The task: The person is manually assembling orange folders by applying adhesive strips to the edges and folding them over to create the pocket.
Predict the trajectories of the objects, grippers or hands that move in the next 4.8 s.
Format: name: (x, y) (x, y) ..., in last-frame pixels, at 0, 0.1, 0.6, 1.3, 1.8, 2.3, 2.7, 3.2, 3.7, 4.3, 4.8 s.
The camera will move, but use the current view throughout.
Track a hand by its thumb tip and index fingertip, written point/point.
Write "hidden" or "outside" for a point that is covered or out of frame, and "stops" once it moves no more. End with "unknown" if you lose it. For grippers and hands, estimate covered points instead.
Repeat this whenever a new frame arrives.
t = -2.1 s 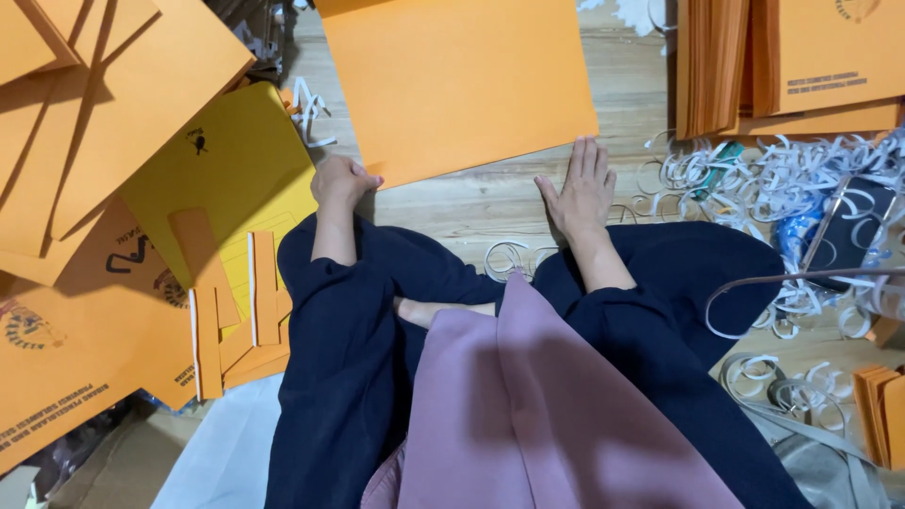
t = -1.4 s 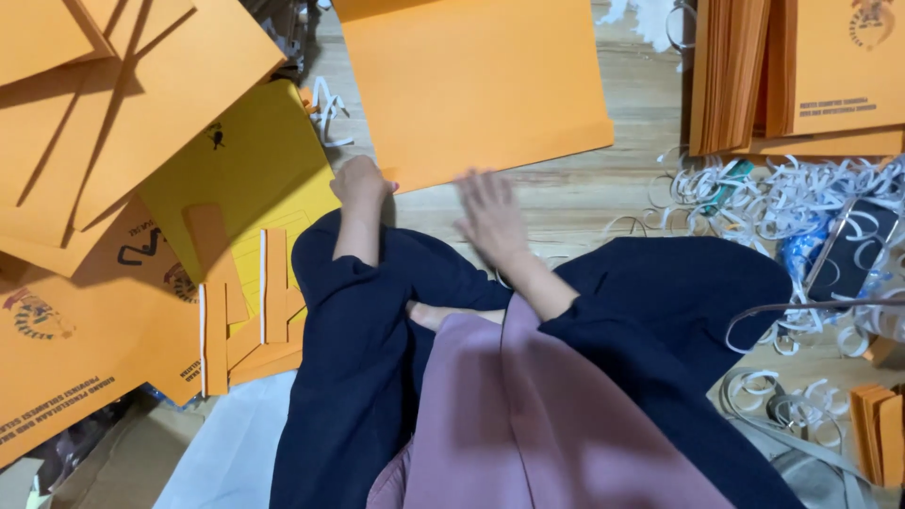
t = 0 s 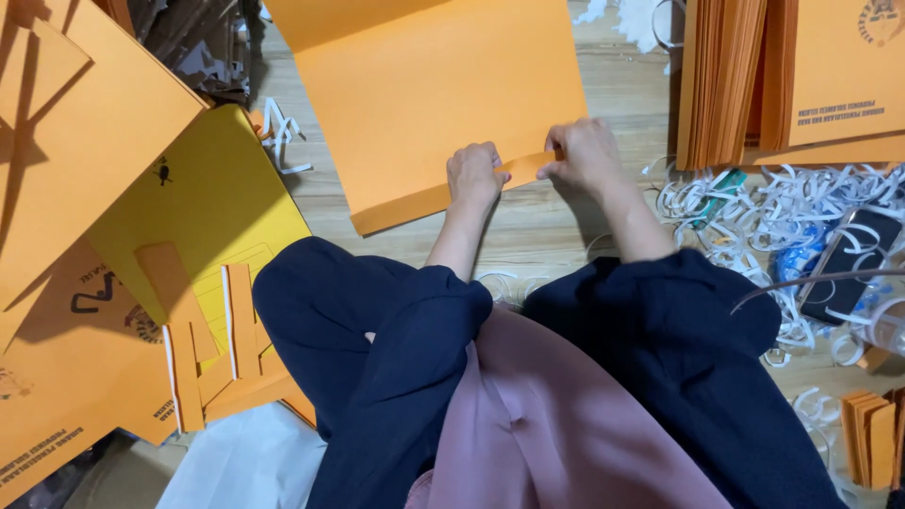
large orange folder: (424, 49) (422, 44) (424, 43) (424, 43) (424, 43) (424, 43) (441, 51) (440, 24) (311, 69) (426, 111) (493, 56)
left hand: (505, 178)/(496, 170) (504, 175)/(495, 169) (502, 169)/(494, 161) (481, 153)/(478, 139) (475, 137)/(475, 127) (497, 165)/(491, 155) (399, 215)/(350, 235) (450, 160)/(443, 161) (282, 262)/(265, 253) (280, 214)/(244, 172) (343, 119)/(279, 83)
right hand: (540, 178)/(554, 150) (542, 176)/(551, 147) (521, 218)/(543, 169) (461, 237)/(463, 205) (381, 252)/(366, 213) (492, 226)/(496, 199) (570, 183)/(584, 159) (560, 187)/(566, 168) (621, 129)/(599, 139) (670, 123)/(696, 113) (669, 120)/(670, 121)

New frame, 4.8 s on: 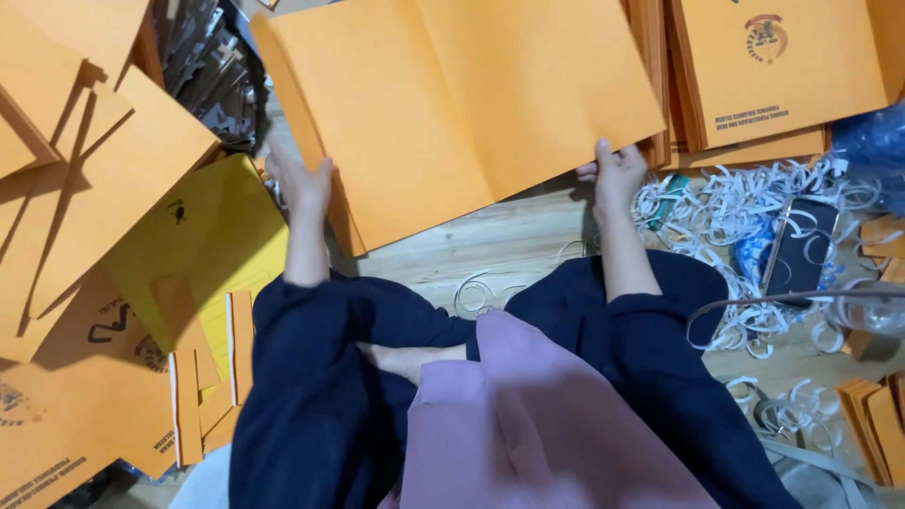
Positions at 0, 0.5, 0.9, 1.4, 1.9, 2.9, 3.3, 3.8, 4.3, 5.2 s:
large orange folder: (455, 99) (446, 84) (450, 101) (450, 101) (450, 101) (494, 99) (495, 105) (495, 113) stops
orange adhesive paper strip: (240, 346) (240, 346) (240, 346) (240, 346) (231, 330) (183, 359) (200, 345) stops
orange adhesive paper strip: hidden hidden hidden hidden hidden hidden hidden (341, 276) (443, 220) (437, 239)
white tape backing strip: (231, 348) (231, 348) (231, 348) (231, 348) (221, 328) hidden hidden hidden hidden hidden
left hand: (326, 162)/(268, 136) (382, 234)/(346, 197) (380, 236)/(347, 198) (212, 377)/(214, 378) (237, 340)/(209, 346) (244, 345)/(199, 348) (249, 368)/(233, 369) (361, 266)/(363, 261) (376, 231)/(379, 234) (415, 248)/(416, 244)
right hand: (609, 141)/(611, 142) (678, 109)/(680, 114) (648, 144)/(710, 110) (498, 233)/(489, 226) (523, 224)/(522, 212) (615, 122)/(621, 129) (637, 131)/(685, 121) (460, 222)/(449, 206) (500, 199)/(503, 200) (460, 225)/(464, 226)

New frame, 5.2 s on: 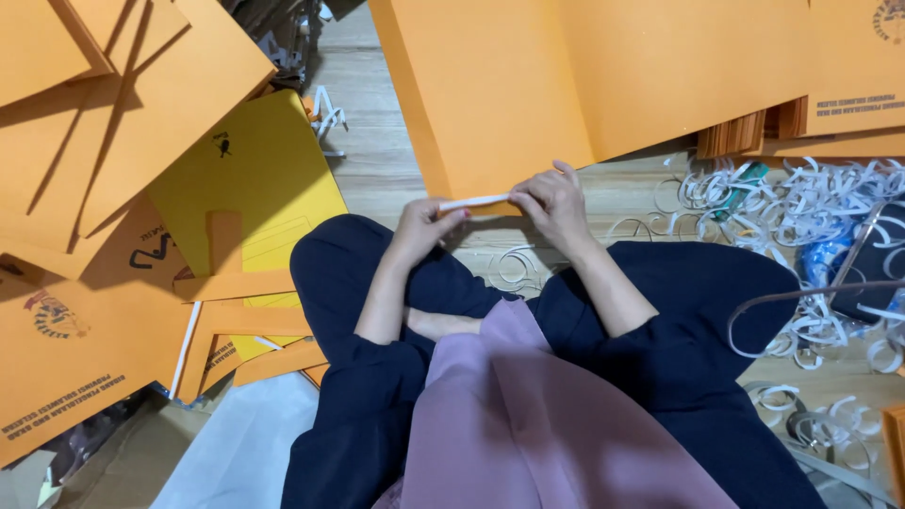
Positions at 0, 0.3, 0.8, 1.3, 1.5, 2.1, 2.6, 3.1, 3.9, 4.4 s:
orange adhesive paper strip: (484, 206) (502, 181) (502, 178) (526, 174) (513, 178) (512, 181) (511, 181) (509, 180) (481, 149) (500, 169)
white tape backing strip: (475, 202) (509, 170) (512, 185) (534, 185) (527, 187) (524, 190) (524, 190) (525, 187) hidden hidden
left hand: (459, 213)/(460, 210) (449, 190)/(438, 168) (461, 195)/(462, 194) (472, 204)/(471, 202) (472, 203)/(474, 205) (470, 204)/(473, 205) (473, 205)/(474, 205) (470, 205)/(472, 205) (442, 191)/(438, 187) (459, 184)/(448, 168)
right hand: (511, 195)/(515, 197) (516, 193)/(517, 194) (508, 199)/(510, 206) (479, 215)/(480, 213) (476, 216)/(480, 214) (472, 217)/(477, 216) (480, 218)/(482, 217) (482, 221)/(485, 220) (827, 215)/(841, 203) (551, 168)/(548, 162)

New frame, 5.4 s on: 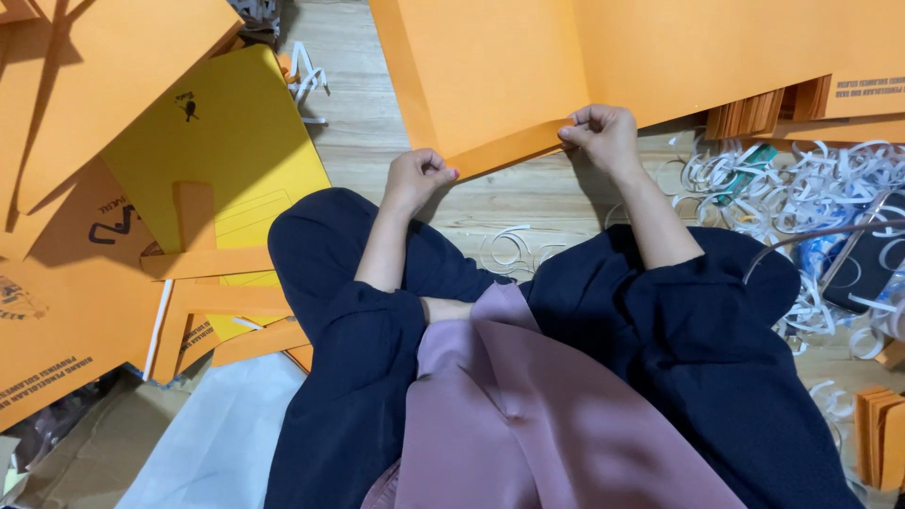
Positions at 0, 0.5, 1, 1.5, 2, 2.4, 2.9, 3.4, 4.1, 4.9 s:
left hand: (455, 176)/(446, 176) (450, 175)/(442, 177) (447, 176)/(441, 177) (448, 176)/(441, 177) (447, 176)/(440, 176) (448, 176)/(441, 176) (449, 178)/(442, 177) (444, 179)/(439, 176) (449, 177)/(434, 164) (484, 222)/(474, 187)
right hand: (559, 133)/(567, 125) (558, 143)/(567, 137) (555, 146)/(564, 140) (554, 145)/(563, 139) (553, 144)/(561, 139) (552, 143)/(561, 139) (557, 147)/(565, 140) (454, 232)/(463, 181) (494, 211)/(529, 164) (510, 197)/(542, 156)

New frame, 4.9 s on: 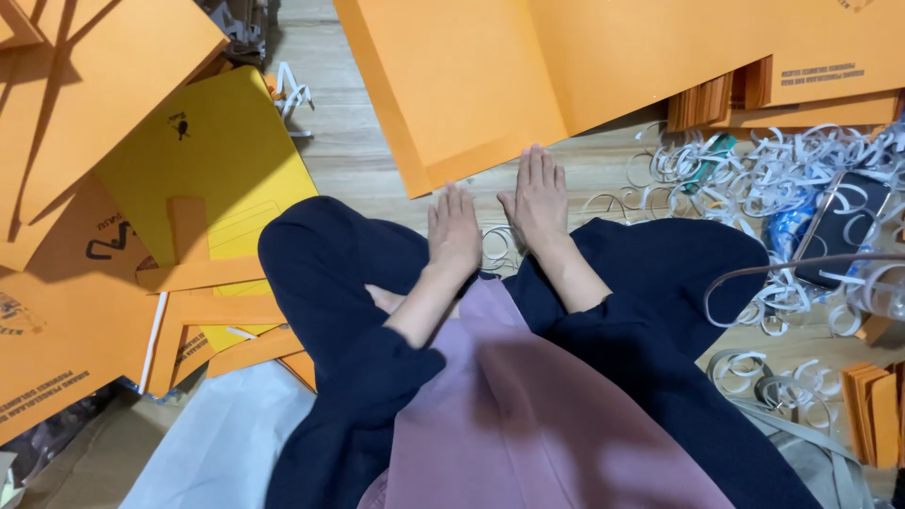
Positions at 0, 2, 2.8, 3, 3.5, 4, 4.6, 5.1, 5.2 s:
large orange folder: (544, 59) outside (446, 55) (414, 50) (428, 77) stops
orange adhesive paper strip: (202, 274) (202, 274) (190, 284) (186, 286) (178, 292) (175, 255) (433, 215) (490, 170) (498, 164)
white tape backing strip: hidden hidden hidden hidden hidden hidden (443, 217) (496, 175) (502, 171)
left hand: (473, 220)/(462, 187) (329, 77)/(297, 25) (293, 84)/(268, 68) (184, 66)/outside (242, 294)/(186, 279) (172, 264)/(172, 257) (447, 197)/(426, 210) (445, 192)/(441, 199) (443, 185)/(441, 195)
right hand: (498, 195)/(526, 154) outside (632, 67)/(642, 51) (604, 51)/(615, 21) (508, 178)/(516, 133) (507, 183)/(509, 157) (532, 160)/(533, 162) (533, 154)/(538, 164) (546, 149)/(552, 161)

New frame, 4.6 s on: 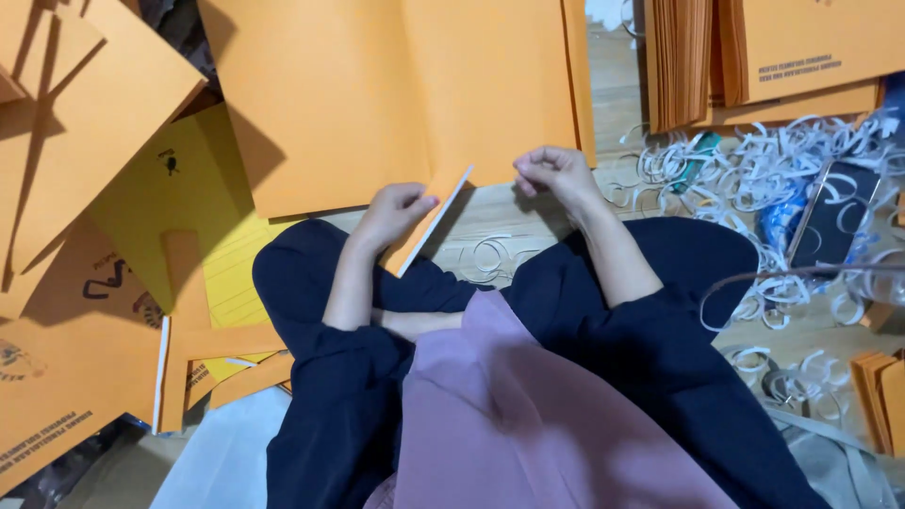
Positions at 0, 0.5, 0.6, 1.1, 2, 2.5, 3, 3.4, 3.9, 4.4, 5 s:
orange adhesive paper strip: (427, 221) (481, 173) (489, 167) (478, 168) (486, 174) (468, 144) (473, 148) (507, 139) (520, 139) (513, 158) (510, 162)
white tape backing strip: (436, 222) (486, 179) (493, 174) (489, 178) (496, 182) (725, 111) hidden hidden hidden hidden hidden
left hand: (438, 202)/(419, 216) (437, 197)/(434, 204) (435, 191)/(434, 200) (436, 193)/(435, 196) (442, 195)/(443, 201) (412, 179)/(414, 184) (501, 192)/(490, 188) (444, 156)/(443, 159) (463, 163)/(456, 172) (457, 180)/(452, 182) (457, 181)/(451, 181)
right hand: (520, 163)/(521, 164) (522, 157)/(527, 166) (535, 151)/(541, 162) (443, 196)/(446, 196) (450, 206)/(453, 201) (782, 153)/(767, 144) (501, 194)/(497, 181) (576, 142)/(577, 143) (584, 129)/(584, 121) (564, 164)/(572, 157) (564, 162)/(572, 158)

